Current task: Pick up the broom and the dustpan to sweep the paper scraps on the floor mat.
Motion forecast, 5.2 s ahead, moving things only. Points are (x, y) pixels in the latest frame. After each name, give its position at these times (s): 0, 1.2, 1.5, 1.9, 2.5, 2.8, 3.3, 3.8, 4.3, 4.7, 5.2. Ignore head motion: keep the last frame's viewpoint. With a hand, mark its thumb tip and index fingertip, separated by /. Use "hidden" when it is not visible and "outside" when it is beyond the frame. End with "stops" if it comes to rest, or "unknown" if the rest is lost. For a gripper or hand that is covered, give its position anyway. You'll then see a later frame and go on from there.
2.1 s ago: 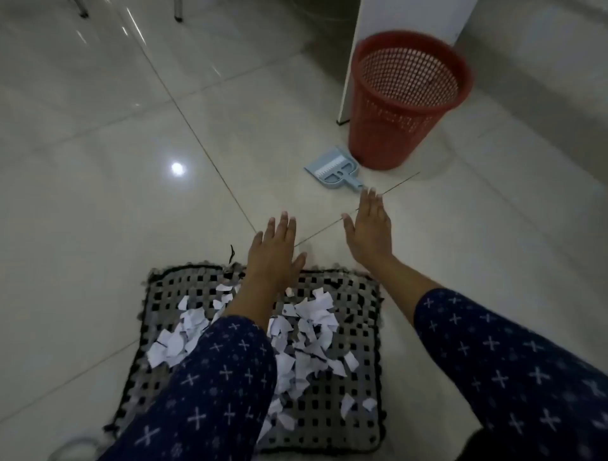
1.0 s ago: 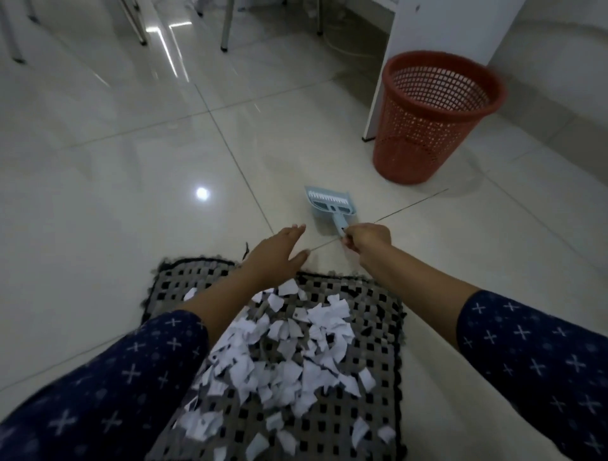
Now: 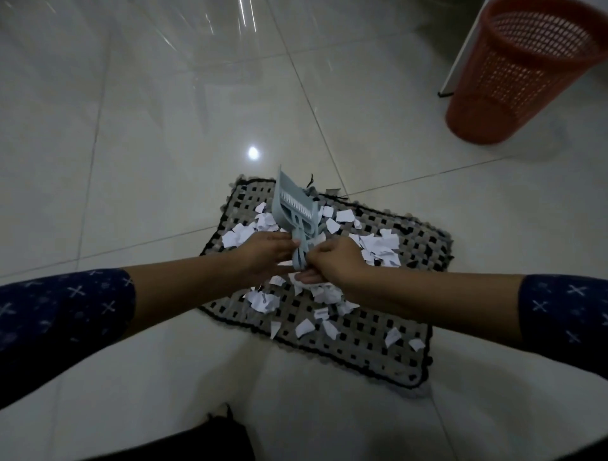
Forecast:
light blue dustpan: (290, 207) (203, 268) (198, 274) (199, 283) (205, 295) (203, 298) (205, 302) (178, 309) (195, 304) (213, 287) (226, 279)
small light blue hand brush: (300, 217) (278, 182) (252, 194) (248, 227) (233, 244) (235, 228) (226, 254) (185, 242) (246, 228) (300, 216) (276, 235)
pile of white paper scraps: (318, 285) (318, 285) (318, 285) (318, 285) (316, 268) (311, 268) (307, 276) (296, 280) (296, 280) (311, 270) (304, 277)
left hand: (296, 244)/(305, 244) (161, 293)/(181, 294) (160, 295)/(175, 290) (159, 331)/(165, 305) (157, 331)/(163, 307) (158, 334)/(160, 311) (158, 336)/(161, 317) (130, 350)/(130, 332) (147, 340)/(148, 323) (167, 317)/(166, 300) (182, 303)/(184, 288)
right hand: (310, 261)/(306, 267) (279, 171)/(276, 166) (256, 192)/(264, 195) (254, 216)/(248, 215) (243, 233)/(238, 234) (237, 217)/(232, 217) (242, 244)/(236, 244) (193, 231)/(190, 233) (241, 217)/(239, 219) (292, 191)/(299, 196) (270, 213)/(279, 222)

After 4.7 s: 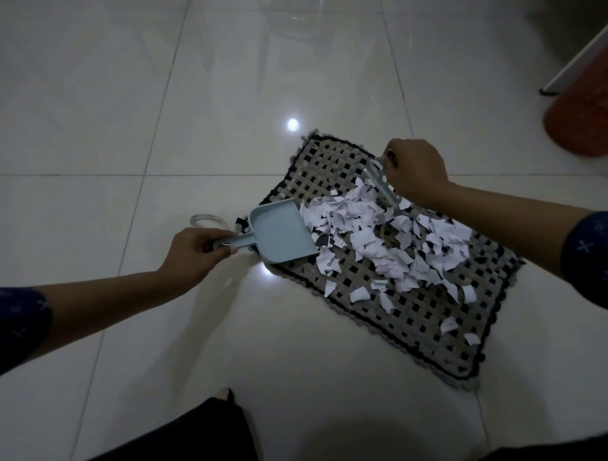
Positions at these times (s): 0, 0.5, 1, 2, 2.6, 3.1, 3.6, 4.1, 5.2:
light blue dustpan: (280, 232) (294, 227) (292, 227) (282, 228) (283, 223) (272, 229) (274, 232) (278, 236) (278, 237)
small light blue hand brush: (381, 182) (353, 195) (332, 196) (329, 205) (320, 171) (304, 193) (341, 199) (302, 208) (303, 200)
pile of white paper scraps: (385, 238) (379, 242) (366, 246) (356, 249) (364, 248) (356, 248) (357, 248) (354, 251) (350, 249)
left hand: (234, 248)/(234, 232) (249, 239)/(252, 225) (248, 243)/(255, 225) (251, 247)/(250, 232) (252, 244)/(251, 229) (243, 252)/(238, 235) (237, 251)/(238, 236) (239, 255)/(239, 238) (237, 256)/(236, 240)
right hand: (386, 151)/(389, 160) (358, 169)/(363, 181) (342, 171)/(349, 185) (326, 179)/(335, 195) (326, 161)/(322, 162) (323, 189)/(314, 186) (340, 177)/(348, 191) (306, 178)/(313, 195) (305, 173)/(305, 177)

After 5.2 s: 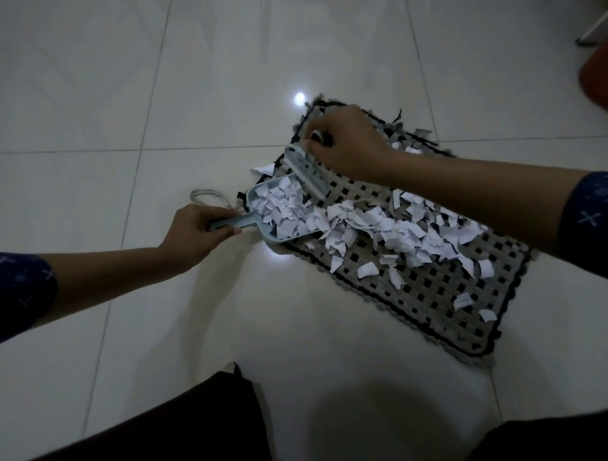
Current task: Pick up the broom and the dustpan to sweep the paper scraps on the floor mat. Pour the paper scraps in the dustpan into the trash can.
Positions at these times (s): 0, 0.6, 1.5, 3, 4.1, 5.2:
light blue dustpan: (280, 211) (278, 222) (287, 209) (367, 159) (463, 173) outside
small light blue hand brush: (306, 169) (368, 271) (385, 155) (416, 128) (559, 141) outside
pile of white paper scraps: (356, 221) (335, 225) (350, 202) (359, 161) (429, 173) (571, 98)
left hand: (238, 231)/(237, 215) (234, 241)/(235, 222) (241, 227)/(249, 211) (317, 169)/(318, 153) (407, 172)/(412, 152) (556, 88)/(559, 71)
right hand: (307, 139)/(307, 144) (360, 242)/(356, 244) (398, 115)/(396, 117) (441, 76)/(436, 87) outside/(607, 96) outside

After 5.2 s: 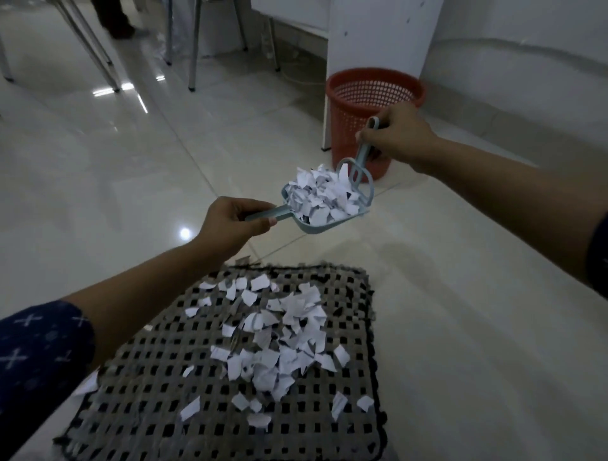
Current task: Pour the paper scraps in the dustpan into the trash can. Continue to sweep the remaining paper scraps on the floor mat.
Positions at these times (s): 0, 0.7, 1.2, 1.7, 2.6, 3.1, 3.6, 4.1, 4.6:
light blue dustpan: (320, 204) (379, 106) (369, 87) (376, 70) (347, 64) (262, 136) (221, 277) (195, 332) (198, 356)
small light blue hand brush: (357, 177) (426, 81) (422, 57) (411, 71) (372, 48) (306, 122) (299, 259) (312, 294) (299, 295)
pile of white paper scraps: (323, 194) (377, 109) (362, 87) (374, 92) (274, 308) (274, 308) (274, 308) (274, 308) (272, 345)
left hand: (273, 221)/(273, 207) (348, 113)/(345, 109) (347, 97)/(347, 92) (360, 77)/(360, 74) (321, 79)/(318, 64) (218, 161)/(212, 144) (173, 297)/(174, 276) (137, 355)/(148, 334) (143, 381)/(153, 361)
right hand: (363, 136)/(366, 142) (465, 63)/(457, 66) (433, 69)/(430, 65) (422, 86)/(419, 81) (400, 62)/(397, 59) (342, 106)/(341, 109) (317, 228)/(319, 231) (301, 275)/(307, 279) (294, 270)/(298, 275)

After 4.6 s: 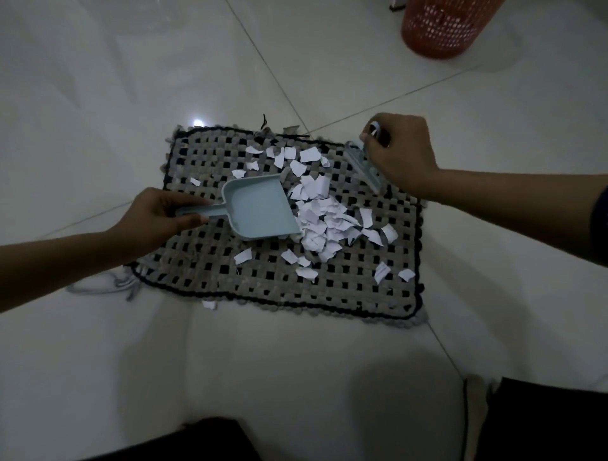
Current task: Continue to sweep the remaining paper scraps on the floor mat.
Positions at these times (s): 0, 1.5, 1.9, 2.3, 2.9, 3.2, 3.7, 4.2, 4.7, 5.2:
light blue dustpan: (257, 207) (294, 230) (286, 226) (284, 220) (252, 222) (249, 234) (252, 233) (245, 222) (233, 219) (219, 216)
small light blue hand brush: (364, 163) (393, 260) (393, 246) (368, 206) (402, 180) (353, 196) (299, 193) (299, 163) (333, 148) (265, 173)
pile of white paper scraps: (320, 217) (339, 225) (335, 220) (327, 217) (316, 217) (310, 218) (290, 226) (270, 212) (264, 210) (253, 207)
left hand: (205, 221)/(215, 202) (244, 243)/(250, 220) (237, 240)/(240, 219) (235, 235)/(242, 214) (198, 243)/(206, 219) (201, 256)/(211, 242) (209, 255)/(210, 238) (200, 246)/(200, 224) (194, 240)/(192, 223) (184, 242)/(181, 226)
right hand: (365, 132)/(366, 141) (387, 226)/(379, 224) (391, 213)/(383, 214) (378, 177)/(370, 174) (402, 150)/(404, 158) (344, 171)/(354, 184) (294, 174)/(301, 184) (305, 122)/(306, 126) (326, 117)/(328, 123) (261, 146)/(265, 153)

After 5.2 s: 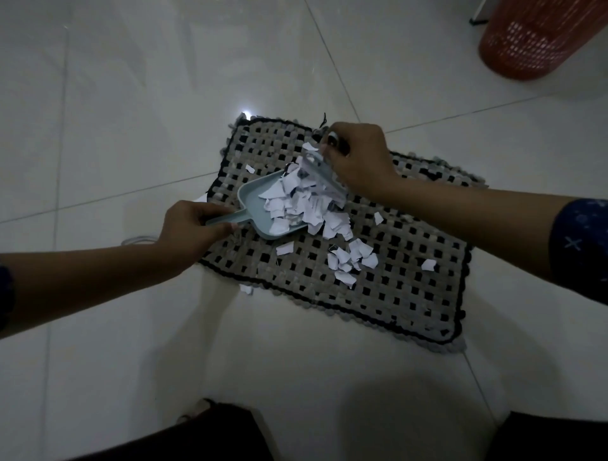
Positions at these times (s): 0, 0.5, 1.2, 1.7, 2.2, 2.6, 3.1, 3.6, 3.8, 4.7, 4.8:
light blue dustpan: (272, 205) (259, 209) (257, 221) (268, 234) (267, 223) (275, 243) (275, 247) stops
small light blue hand brush: (323, 171) (330, 133) (306, 158) (323, 206) (296, 197) (340, 198) (355, 251) (386, 263) (361, 223) (366, 221) (381, 206)
pile of white paper scraps: (304, 202) (291, 208) (288, 215) (287, 224) (277, 219) (285, 238) (286, 240) stops
left hand: (235, 225)/(235, 209) (220, 232)/(217, 213) (216, 247)/(214, 226) (223, 258)/(226, 238) (223, 247)/(223, 229) (227, 262)/(231, 243) (226, 270)/(229, 249) stops
right hand: (325, 144)/(327, 151) (329, 112)/(330, 116) (308, 124)/(309, 125) (316, 181)/(321, 191) (298, 165)/(300, 167) (357, 158)/(356, 158) (359, 218)/(353, 214) (393, 231)/(384, 228) (374, 199)/(370, 194) (384, 190)/(380, 186) (394, 170)/(394, 169)

